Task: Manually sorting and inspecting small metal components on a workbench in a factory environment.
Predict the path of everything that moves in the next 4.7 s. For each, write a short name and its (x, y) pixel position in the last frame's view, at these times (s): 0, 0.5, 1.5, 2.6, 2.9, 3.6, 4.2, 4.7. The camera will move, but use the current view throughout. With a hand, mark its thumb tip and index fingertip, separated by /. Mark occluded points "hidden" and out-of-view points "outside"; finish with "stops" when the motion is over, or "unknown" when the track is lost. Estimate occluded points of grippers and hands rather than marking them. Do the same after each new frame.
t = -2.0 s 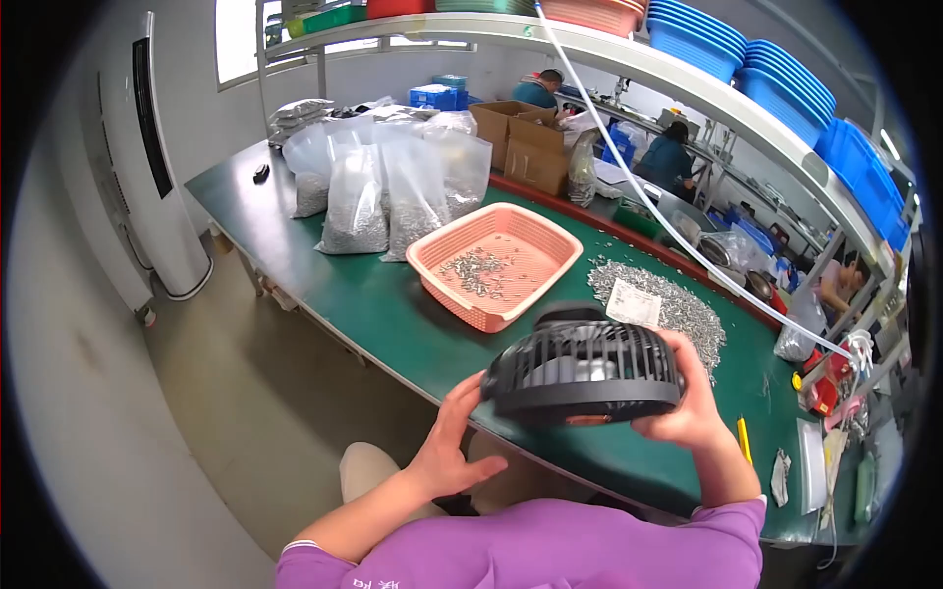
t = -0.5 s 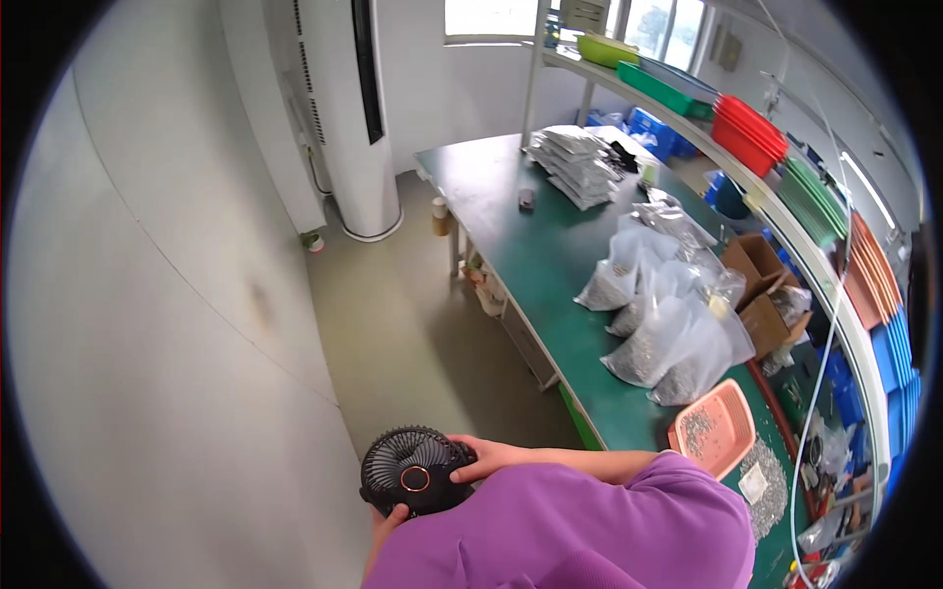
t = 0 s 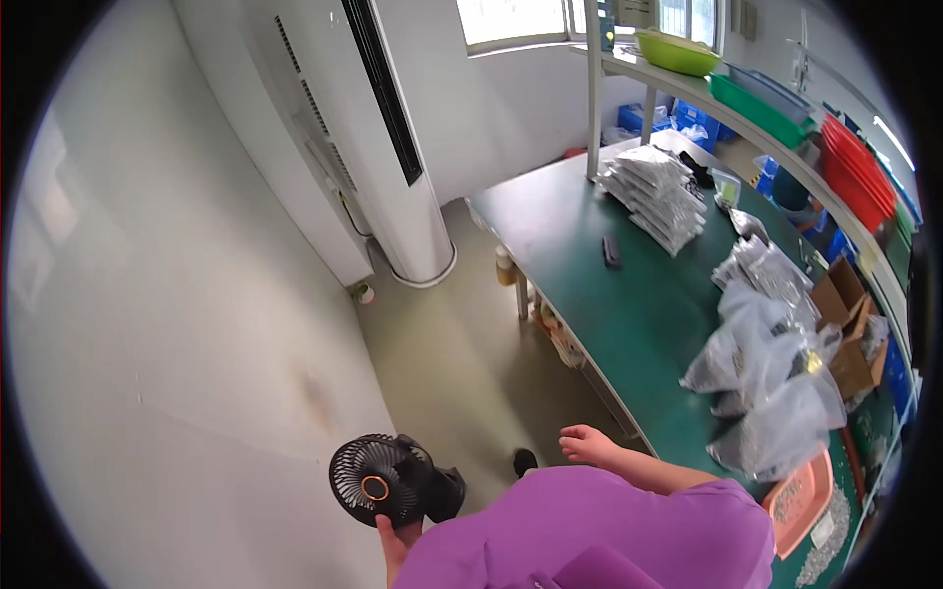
black clip-on fan: (387, 480) (310, 328) (443, 116) (535, 91) (554, 86) (650, 91) (707, 99) (743, 108)
left hand: (376, 513)/(391, 483) (295, 351)/(315, 335) (420, 113)/(443, 122) (520, 85)/(534, 95) (539, 82)/(550, 89) (641, 89)/(641, 91) (699, 95)/(700, 98) (733, 102)/(733, 105)
right hand: (560, 440)/(562, 432) (486, 267)/(493, 254) (498, 230)/(503, 218) (555, 167)/(559, 164) (597, 138)/(597, 138) (650, 91)/(663, 100) (707, 97)/(714, 105) (745, 108)/(748, 115)

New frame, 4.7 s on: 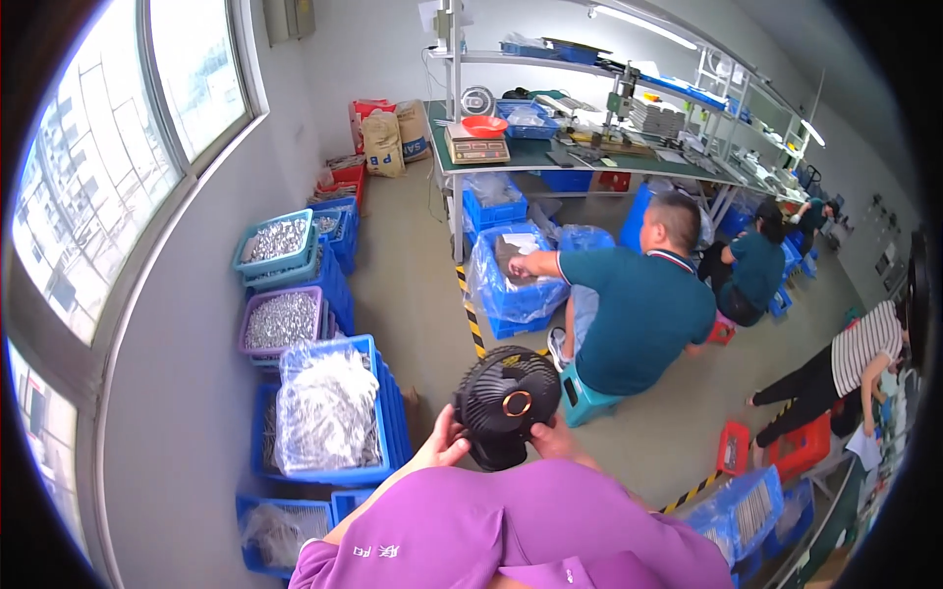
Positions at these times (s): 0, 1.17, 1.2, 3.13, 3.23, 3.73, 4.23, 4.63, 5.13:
black clip-on fan: (505, 403) (425, 148) (427, 145) (440, 138) (439, 127) (434, 117) (415, 116) (420, 105) (432, 78)
black charging cable: hidden (408, 121) (408, 121) (414, 118) (412, 116) (418, 123) (400, 96) (401, 80) (396, 70)
left hand: (469, 439)/(450, 406) (363, 209)/(362, 212) (365, 205)/(364, 208) (416, 131)/(413, 132) (410, 133)/(407, 133) (392, 135)/(390, 139) (438, 90)/(440, 91) (426, 81)/(431, 85) (415, 68)/(418, 70)
right hand: (534, 426)/(528, 398) (437, 148)/(433, 149) (438, 145)/(435, 146) (438, 142)/(443, 134) (433, 126)/(445, 129) (432, 111)/(446, 117) (419, 109)/(430, 115) (424, 100)/(429, 103) (437, 74)/(441, 73)

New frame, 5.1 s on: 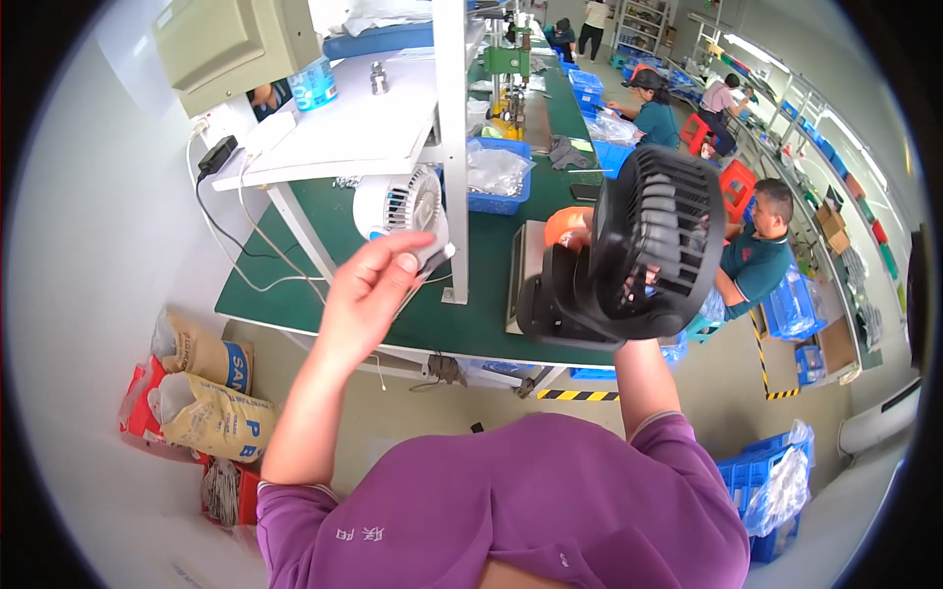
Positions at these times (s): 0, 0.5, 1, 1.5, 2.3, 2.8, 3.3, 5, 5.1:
black clip-on fan: (641, 250) (690, 87) (640, 32) (638, 27) (628, 38) (599, 15) (573, 8) outside outside
black charging cable: (417, 353) (467, 244) (498, 199) (494, 230) (483, 279) (475, 281) (474, 237) (472, 85) (481, 85)
left hand: (409, 255)/(427, 252) (368, 80)/(386, 86) (413, 124)/(425, 125) (523, 129)/(513, 135) (573, 124)/(561, 137) (562, 119)/(552, 143) (546, 115)/(538, 141) (387, 128)/(385, 119) (386, 130)/(383, 122)
right hand: (631, 225)/(598, 208) (661, 103)/(637, 87) (615, 82)/(583, 67) (608, 75)/(586, 56) (611, 105)/(575, 71) (591, 96)/(558, 74) (578, 92)/(545, 73) outside outside

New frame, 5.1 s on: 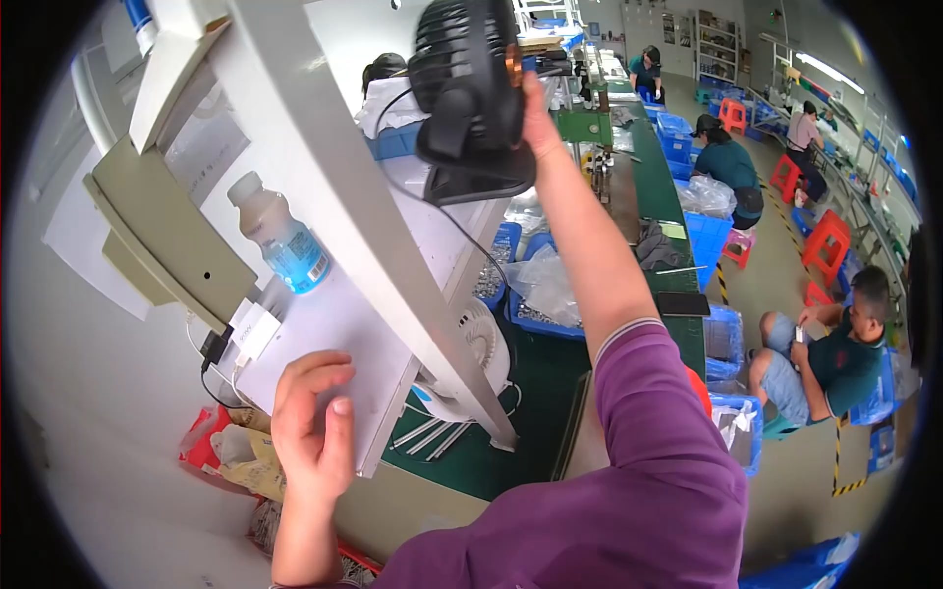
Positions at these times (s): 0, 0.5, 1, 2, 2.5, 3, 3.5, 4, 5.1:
black clip-on fan: (471, 96) (410, 137) (405, 141) (448, 189) (504, 256) hidden hidden hidden hidden
black charging cable: (498, 269) (491, 309) (485, 337) (485, 337) (485, 337) hidden hidden hidden hidden
left hand: (344, 397)/(345, 374) (347, 399)/(344, 383) (341, 400)/(341, 386) (345, 389)/(351, 361) (541, 564)/(563, 549) unknown
right hand: (532, 66)/(483, 65) (449, 125)/(415, 114) (446, 118)/(424, 98) (589, 501)/(585, 491) outside outside outside/(777, 588) (830, 552)/(827, 549) unknown

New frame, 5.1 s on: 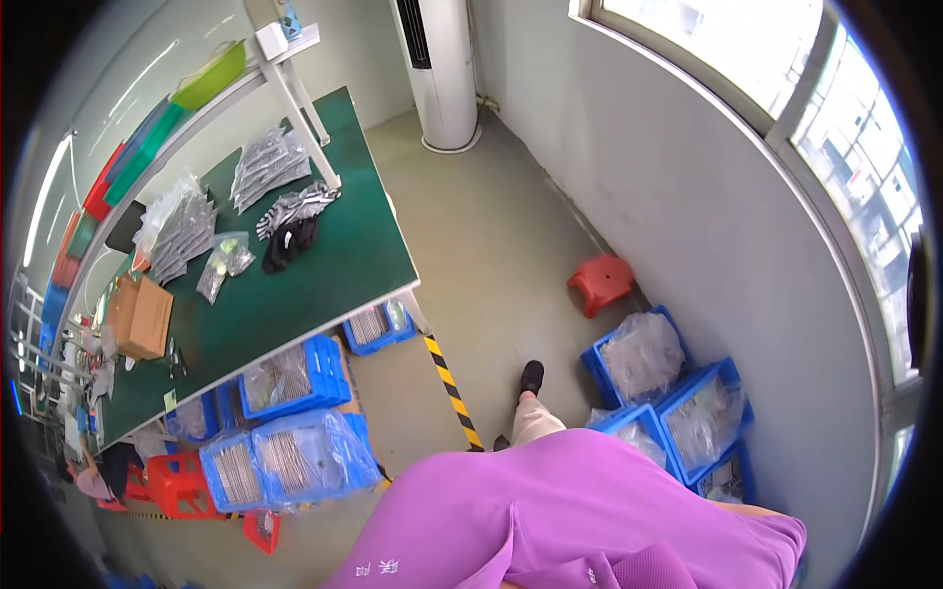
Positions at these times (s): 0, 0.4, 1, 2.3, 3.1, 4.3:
left hand: (403, 478)/(408, 473) (426, 331)/(429, 334) (400, 163)/(402, 166) (344, 132)/(323, 139) (331, 126)/(322, 135) (229, 176)/(225, 182)
right hand: (592, 456)/(589, 450) (614, 325)/(610, 321) (560, 163)/(558, 165) (407, 94)/(407, 98) (337, 95)/(338, 100) (223, 171)/(225, 174)

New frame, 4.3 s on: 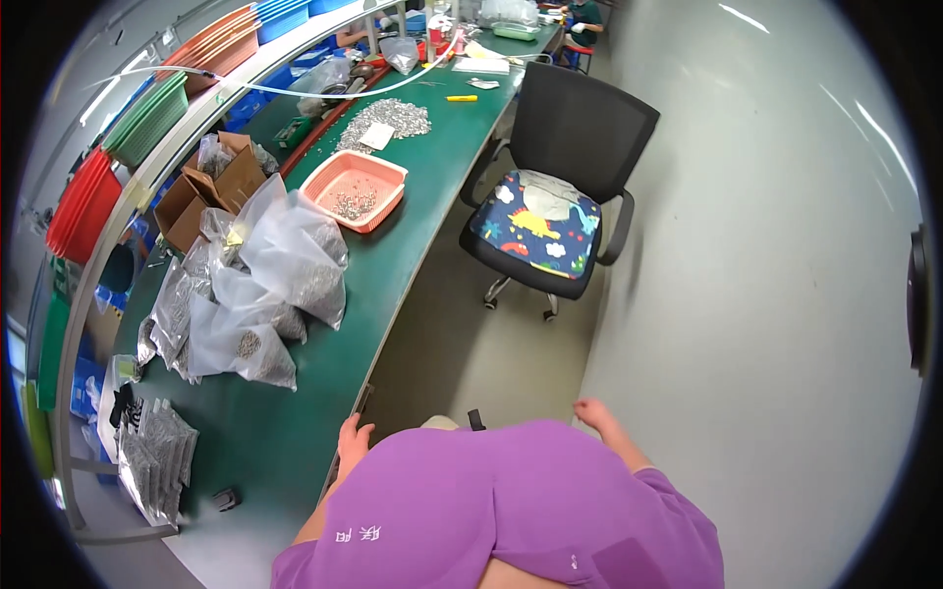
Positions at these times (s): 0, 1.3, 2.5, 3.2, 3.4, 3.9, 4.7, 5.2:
left hand: (378, 444)/(371, 428) (402, 285)/(378, 291) (422, 164)/(416, 163) (428, 132)/(426, 131) stops
right hand: (573, 408)/(572, 407) (458, 164)/(442, 161) (433, 118)/(424, 118) stops

